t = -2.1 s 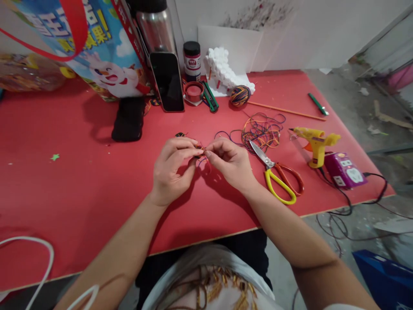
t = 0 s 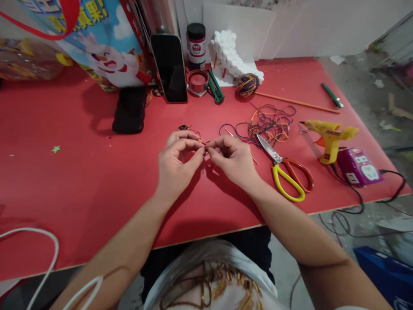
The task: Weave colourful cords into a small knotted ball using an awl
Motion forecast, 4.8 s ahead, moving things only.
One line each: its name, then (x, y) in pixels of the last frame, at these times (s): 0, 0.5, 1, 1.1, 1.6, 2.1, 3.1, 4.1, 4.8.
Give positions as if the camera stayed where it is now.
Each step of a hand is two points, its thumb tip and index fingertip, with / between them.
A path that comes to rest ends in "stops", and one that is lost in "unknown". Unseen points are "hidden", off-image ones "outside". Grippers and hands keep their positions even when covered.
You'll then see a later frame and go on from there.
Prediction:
small knotted cord ball: (206, 153) (205, 156) (205, 156) (205, 155) (206, 155) (204, 155) (201, 156) (200, 161) (206, 146)
left hand: (204, 149)/(205, 148) (204, 147)/(205, 149) (204, 148)/(203, 150) (206, 149)/(205, 151) (203, 147)/(203, 152) (202, 147)/(203, 151) (198, 140)/(193, 143) (191, 133)/(184, 139) (212, 148)/(209, 139)
right hand: (208, 151)/(207, 150) (206, 152)/(206, 152) (204, 152)/(206, 152) (206, 153)/(206, 154) (210, 154)/(210, 154) (203, 155)/(205, 152) (207, 159)/(205, 157) (207, 165)/(206, 164) (208, 150)/(210, 149)

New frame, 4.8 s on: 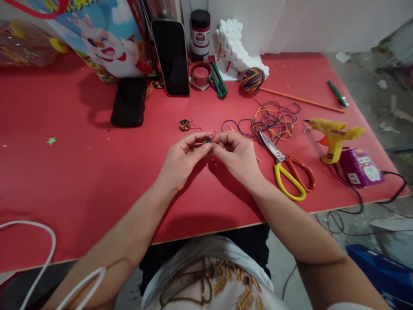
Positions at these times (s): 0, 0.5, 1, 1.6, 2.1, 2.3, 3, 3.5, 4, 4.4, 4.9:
small knotted cord ball: (208, 141) (208, 145) (212, 148) (213, 155) (205, 161) (204, 161) (205, 146) (206, 145) (207, 143) (207, 145) (208, 146)
left hand: (215, 144)/(211, 135) (211, 143)/(203, 135) (216, 151)/(216, 141) (215, 152)/(211, 153) (209, 155)/(208, 156) (208, 155)/(207, 156) (207, 143)/(201, 140) (207, 143)/(202, 140) (205, 142)/(202, 140) (207, 143)/(204, 142) (211, 154)/(206, 140)
right hand: (210, 146)/(212, 145) (216, 146)/(206, 126) (220, 136)/(217, 140) (214, 141)/(211, 145) (221, 142)/(215, 146) (222, 142)/(216, 147) (212, 145)/(208, 146) (211, 148)/(210, 146) (212, 149)/(212, 145) (208, 153)/(210, 153) (214, 146)/(217, 147)

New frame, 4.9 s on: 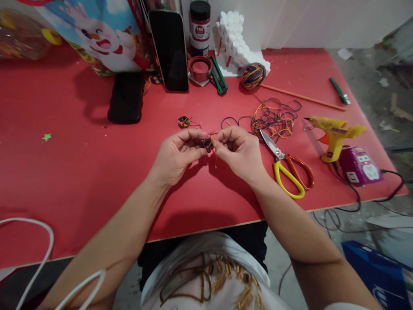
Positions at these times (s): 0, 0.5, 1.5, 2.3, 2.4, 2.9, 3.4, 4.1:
small knotted cord ball: (208, 144) (208, 144) (205, 143) (206, 153) (206, 153) (204, 151) (205, 150) (209, 150)
left hand: (211, 151)/(205, 138) (210, 152)/(204, 138) (202, 139)/(197, 143) (206, 150)/(207, 148) (203, 148)/(206, 147) (207, 143)/(208, 146) (205, 145)/(203, 149) (206, 147)/(206, 147)
right hand: (214, 144)/(216, 145) (215, 143)/(218, 144) (217, 145)/(218, 146) (209, 149)/(207, 150) (209, 150)/(208, 150) (204, 143)/(209, 146) (206, 143)/(205, 146) (209, 146)/(211, 148)

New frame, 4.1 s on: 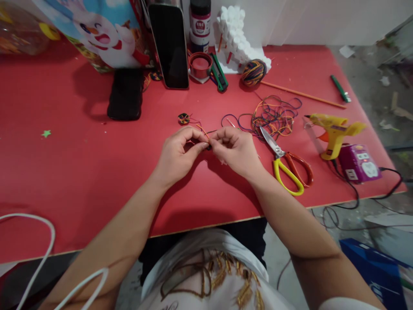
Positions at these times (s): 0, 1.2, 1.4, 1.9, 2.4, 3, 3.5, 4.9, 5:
small knotted cord ball: (209, 146) (206, 150) (207, 148) (208, 145) (206, 142) (205, 140) (198, 143) (203, 142) (203, 142)
left hand: (206, 144)/(206, 144) (207, 144)/(206, 147) (206, 145)/(205, 143) (205, 144)/(207, 144) (201, 138)/(202, 143) (196, 136)/(194, 138) (191, 138)/(191, 141) (205, 138)/(200, 142) (205, 138)/(198, 142)
right hand: (209, 143)/(211, 145) (209, 146)/(208, 148) (209, 144)/(210, 147) (209, 142)/(211, 143) (208, 143)/(211, 144) (215, 142)/(217, 144) (212, 152)/(212, 152) (204, 145)/(206, 143) (204, 144)/(206, 142)

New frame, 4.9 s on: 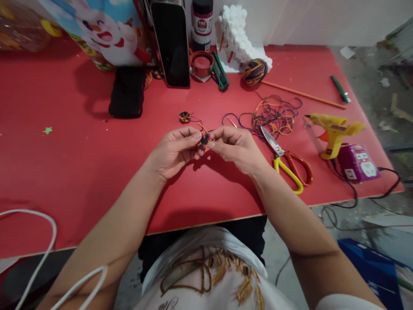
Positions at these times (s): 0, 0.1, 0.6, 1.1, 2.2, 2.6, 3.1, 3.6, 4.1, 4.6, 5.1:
small knotted cord ball: (205, 140) (204, 140) (203, 140) (202, 142) (200, 157) (193, 153) (188, 135) (195, 133) (200, 146) (212, 151) (222, 159)
yellow and red handled scissors: (283, 159) (283, 159) (283, 159) (283, 159) (283, 159) (283, 159) (284, 159) (281, 163) (295, 178) (269, 195) (266, 193)
left hand: (207, 136)/(201, 140) (206, 136)/(200, 140) (204, 132)/(204, 138) (202, 134)/(203, 134) (214, 165)/(208, 155) (199, 155)/(200, 155) (191, 135)/(190, 129) (199, 132)/(193, 130) (211, 138)/(203, 141) (225, 141)/(215, 143) (238, 150)/(224, 154)
right hand: (205, 143)/(207, 141) (205, 142)/(207, 140) (203, 145)/(207, 141) (214, 139)/(209, 141) (234, 121)/(232, 120) (281, 163)/(280, 156) (290, 178)/(289, 160) (287, 179)/(287, 158) (282, 191)/(285, 168) (268, 213)/(250, 194) (254, 206)/(249, 190)

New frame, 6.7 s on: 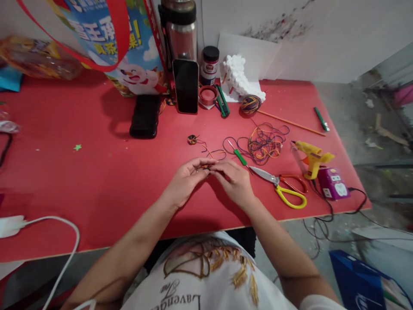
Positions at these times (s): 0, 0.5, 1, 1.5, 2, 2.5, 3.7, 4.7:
small knotted cord ball: (210, 169) (207, 158) (204, 159) (203, 161) (206, 160) (207, 160) (206, 161) (206, 163)
left hand: (215, 170)/(215, 162) (210, 159)/(204, 158) (205, 158)/(198, 157) (205, 159)/(198, 158) (208, 162)/(203, 158) (210, 169)/(208, 152) (204, 157)/(206, 154) (207, 159)/(204, 161)
right hand: (212, 170)/(209, 173) (212, 157)/(209, 157) (210, 157)/(210, 161) (210, 157)/(211, 160) (206, 161)/(209, 163) (209, 157)/(212, 163) (211, 156)/(212, 163) (207, 163)/(211, 164)

